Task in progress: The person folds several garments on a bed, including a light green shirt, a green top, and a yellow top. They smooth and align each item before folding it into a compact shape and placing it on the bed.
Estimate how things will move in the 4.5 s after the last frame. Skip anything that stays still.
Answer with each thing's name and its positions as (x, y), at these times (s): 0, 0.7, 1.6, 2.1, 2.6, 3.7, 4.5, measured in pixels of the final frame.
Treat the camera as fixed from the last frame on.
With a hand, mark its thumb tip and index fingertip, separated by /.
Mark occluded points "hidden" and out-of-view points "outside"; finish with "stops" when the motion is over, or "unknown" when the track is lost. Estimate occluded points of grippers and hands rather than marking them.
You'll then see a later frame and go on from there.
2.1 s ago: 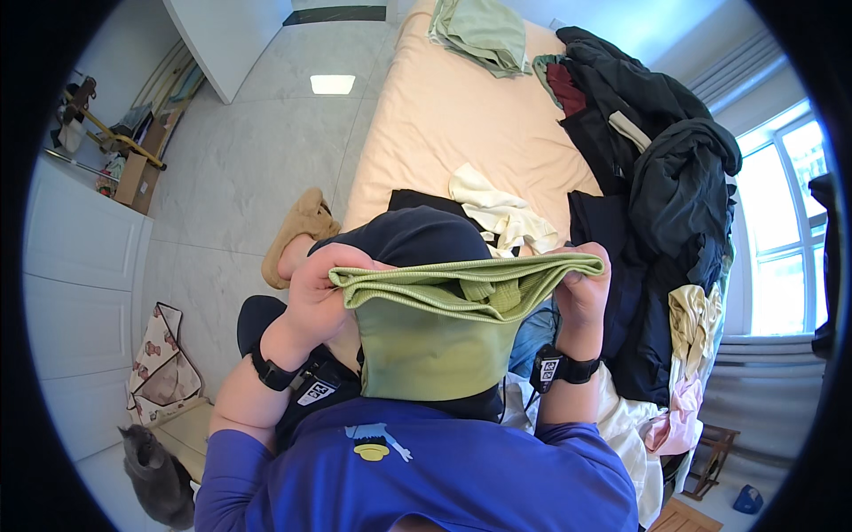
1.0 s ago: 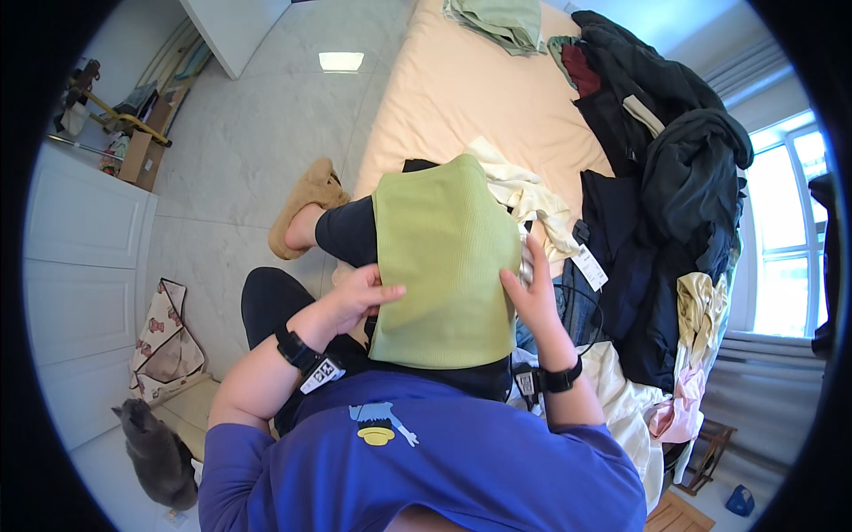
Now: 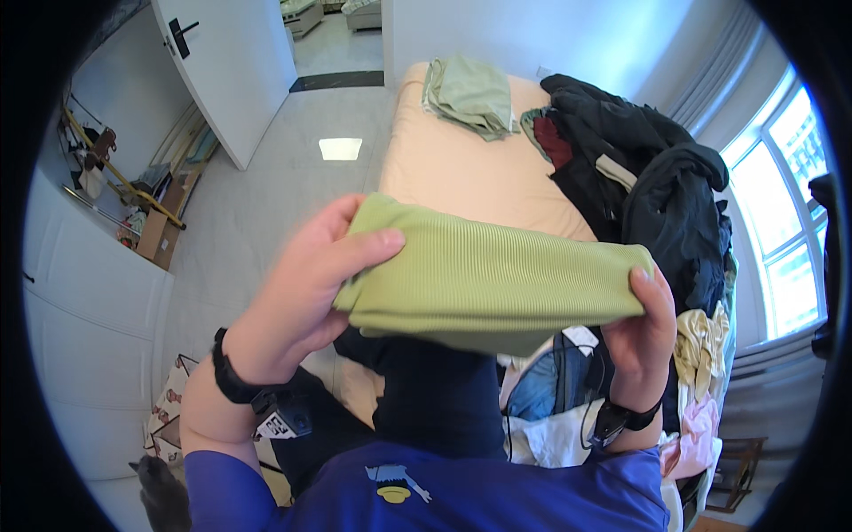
green ribbed top: (493, 277) (495, 36) (476, 84) (471, 82) (476, 87) (469, 85) (469, 85)
left hand: (391, 237)/(401, 211) (455, 28)/(455, 24) (374, 195)/(377, 200) (448, 106)/(454, 104) (443, 68)/(431, 55) (394, 63)/(381, 45) (302, 331)/(303, 337)
right hand: (636, 270)/(617, 251) (543, 55)/(540, 57) (526, 252)/(536, 256) (526, 273)/(540, 274) (516, 280)/(548, 278) (511, 269)/(548, 268) (626, 261)/(628, 266)

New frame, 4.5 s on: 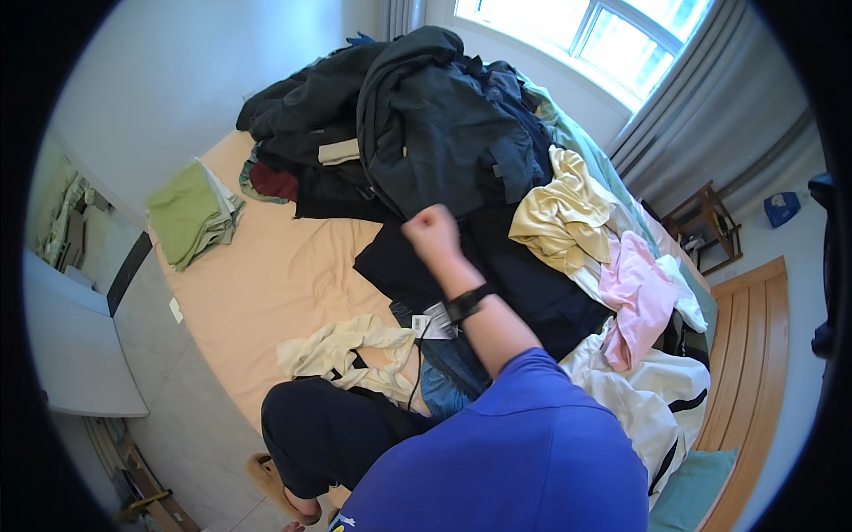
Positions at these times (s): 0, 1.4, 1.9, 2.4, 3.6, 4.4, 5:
yellow top: (564, 213) (283, 465) (298, 449) (203, 402) (187, 317) (318, 399) (299, 401)
left hand: (283, 509)/(291, 505) outside outside unknown

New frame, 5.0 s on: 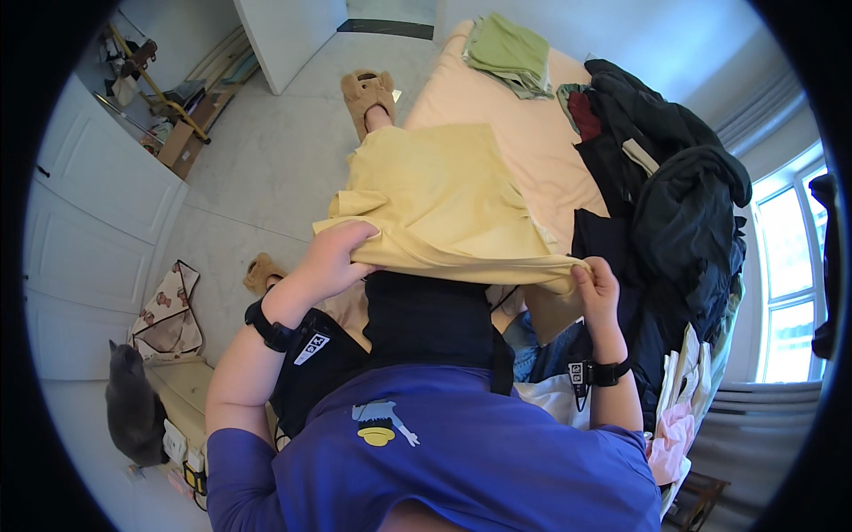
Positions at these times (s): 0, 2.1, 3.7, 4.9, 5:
yellow top: (442, 210) (484, 208) outside (412, 238) (407, 234)
left hand: (386, 267)/(372, 241) (340, 180)/(322, 182) (163, 9)/outside (331, 303)/(326, 276) (329, 299)/(320, 264)
right hand: (570, 271)/(576, 270) (682, 191)/(685, 198) (782, 152)/(781, 137) (426, 325)/(392, 326) (425, 329)/(394, 333)

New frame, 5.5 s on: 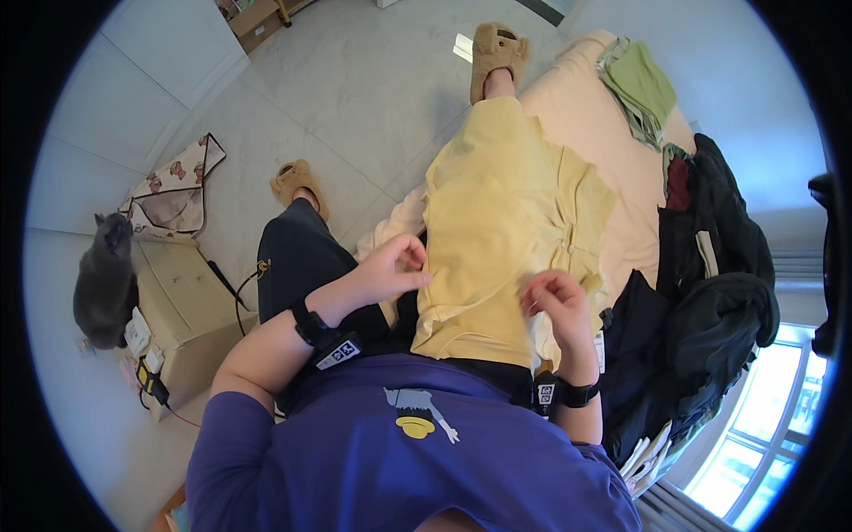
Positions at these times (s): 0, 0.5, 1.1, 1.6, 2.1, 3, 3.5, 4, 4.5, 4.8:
yellow top: (506, 237) (495, 226) (489, 223) (491, 231) (490, 239) (501, 248) (500, 247) (495, 253) (493, 257) (498, 246)
left hand: (429, 277)/(424, 257) (424, 316)/(428, 304) (424, 208)/(432, 193) (440, 222)/(419, 221) (427, 324)/(420, 317) (429, 326)/(433, 324) (434, 290)/(431, 279) (432, 281)/(428, 280) (407, 305)/(415, 295) (401, 314)/(428, 305)
right hand: (533, 286)/(527, 279) (515, 250)/(518, 248) (517, 217)/(523, 177) (516, 237)/(531, 208) (468, 341)/(464, 323) (459, 371)/(456, 364) (433, 359)/(447, 353) (460, 379)/(467, 377) (463, 218)/(423, 207) (419, 232)/(392, 239)

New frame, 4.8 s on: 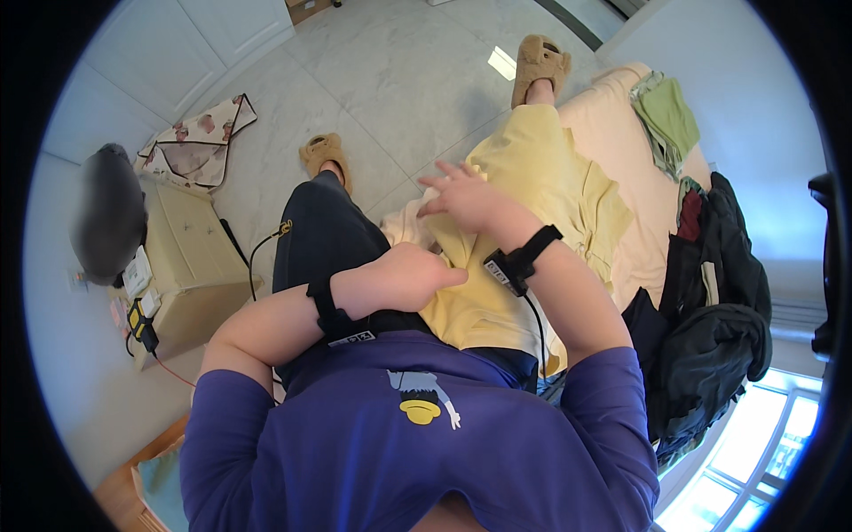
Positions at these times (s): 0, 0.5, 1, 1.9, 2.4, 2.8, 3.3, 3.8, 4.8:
yellow top: (528, 235) (538, 229) (520, 235) (523, 224) (527, 223) (531, 227) (553, 239) (533, 248) (528, 256)
left hand: (428, 286)/(455, 281) (428, 288)/(457, 286) (417, 300)/(420, 290) (482, 172)/(480, 161) (469, 179)/(484, 166) (459, 164)/(457, 163) (458, 206)/(456, 168) (501, 270)/(524, 235) (502, 276)/(526, 239)
right hand: (454, 212)/(426, 215) (433, 230)/(432, 219) (558, 267)/(562, 254) (532, 215)/(533, 226) (523, 194)/(529, 201) (515, 186)/(529, 188) (512, 256)/(509, 208) (592, 346)/(597, 358) (621, 364)/(616, 361)

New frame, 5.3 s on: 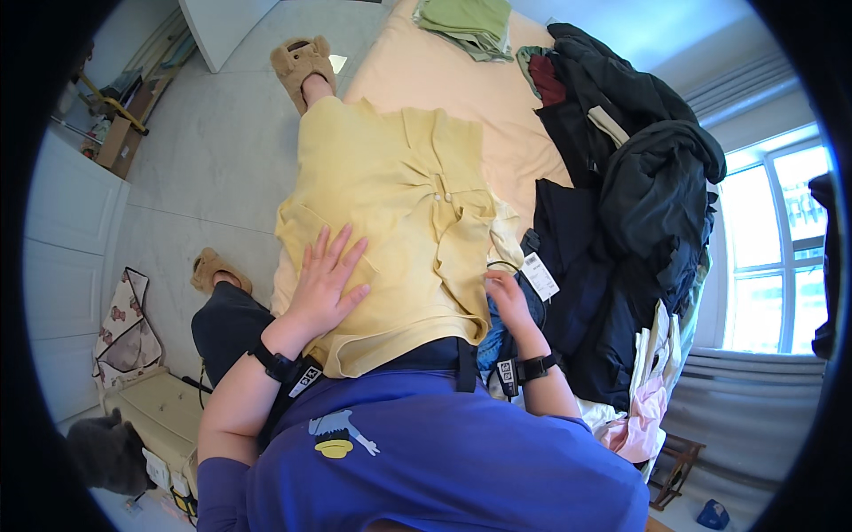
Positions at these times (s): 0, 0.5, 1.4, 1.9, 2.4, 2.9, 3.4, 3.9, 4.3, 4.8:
yellow top: (393, 237) (390, 234) (387, 234) (383, 234) (385, 240) (367, 277) (376, 241) (379, 192) (373, 182) (367, 188)
left hand: (364, 288)/(363, 241) (366, 288)/(363, 242) (367, 294)/(364, 243) (302, 355)/(343, 317) (302, 351)/(338, 330) (224, 370)/(239, 363) (215, 272)/(238, 261) (279, 222)/(303, 223) (275, 203)/(284, 197) (285, 179)/(299, 181)
right hand: (485, 286)/(485, 277) (480, 220)/(481, 231) (479, 250)/(477, 250) (506, 330)/(474, 303) (502, 315)/(496, 291) (553, 329)/(546, 310) (550, 238)/(547, 235) (477, 201)/(464, 206) (479, 188)/(473, 180) (461, 174)/(453, 177)

